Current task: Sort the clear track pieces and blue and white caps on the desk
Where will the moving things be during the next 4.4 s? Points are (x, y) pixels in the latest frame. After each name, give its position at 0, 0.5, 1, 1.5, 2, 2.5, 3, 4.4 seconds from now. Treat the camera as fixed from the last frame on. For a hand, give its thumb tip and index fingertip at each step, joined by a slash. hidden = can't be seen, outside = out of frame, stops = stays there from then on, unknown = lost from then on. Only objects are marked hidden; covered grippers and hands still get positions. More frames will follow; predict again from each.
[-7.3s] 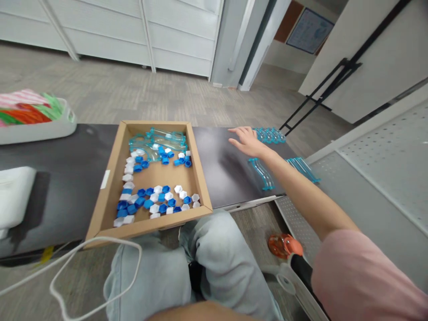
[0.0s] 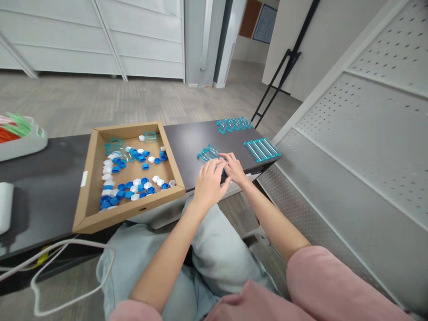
clear teal curved track pieces: (205, 157) (206, 159) (197, 157) (194, 156) (202, 162) (207, 164) stops
clear teal curved track pieces: (214, 154) (216, 156) (219, 152) (223, 163) (218, 163) stops
left hand: (234, 175)/(233, 163) (220, 172)/(220, 161) (205, 168)/(208, 160) (201, 167)/(203, 156) (212, 174)/(208, 158) (221, 180)/(214, 162) (217, 174)/(214, 163) (215, 171)/(214, 161)
right hand: (220, 159)/(217, 156) (218, 162)/(217, 155) (225, 159)/(219, 155) (232, 160)/(223, 156) (217, 160)/(214, 156) (216, 156)/(209, 153) (214, 155)/(211, 150) (217, 157)/(208, 154)

